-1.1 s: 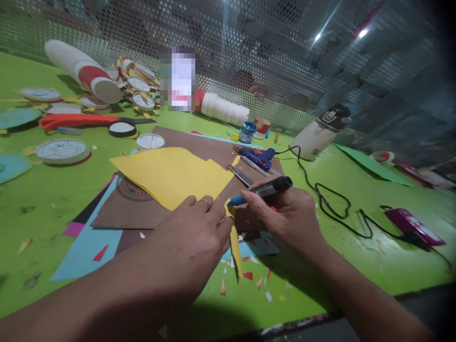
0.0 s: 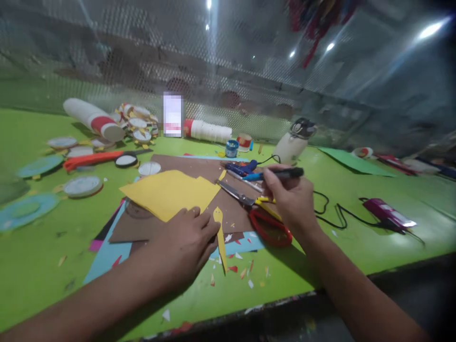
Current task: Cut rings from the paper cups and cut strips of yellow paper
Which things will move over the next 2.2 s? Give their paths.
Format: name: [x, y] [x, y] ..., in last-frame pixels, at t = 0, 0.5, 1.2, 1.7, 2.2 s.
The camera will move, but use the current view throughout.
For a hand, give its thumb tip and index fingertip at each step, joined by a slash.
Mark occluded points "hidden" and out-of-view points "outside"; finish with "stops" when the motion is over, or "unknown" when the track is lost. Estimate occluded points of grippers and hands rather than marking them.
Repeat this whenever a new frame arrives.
black marker with blue tip: [274, 175] [250, 132] [245, 144] hidden hidden
narrow yellow paper strip: [221, 239] [221, 239] [221, 239] [212, 252] [209, 245]
left hand: [218, 244]/[215, 244] [215, 245]/[216, 245] [215, 244]/[211, 247] [190, 204]/[194, 203] [188, 202]/[195, 199]
right hand: [264, 175]/[264, 176] [245, 128]/[246, 127] [239, 150]/[241, 148] [214, 228]/[215, 220] [205, 217]/[205, 211]

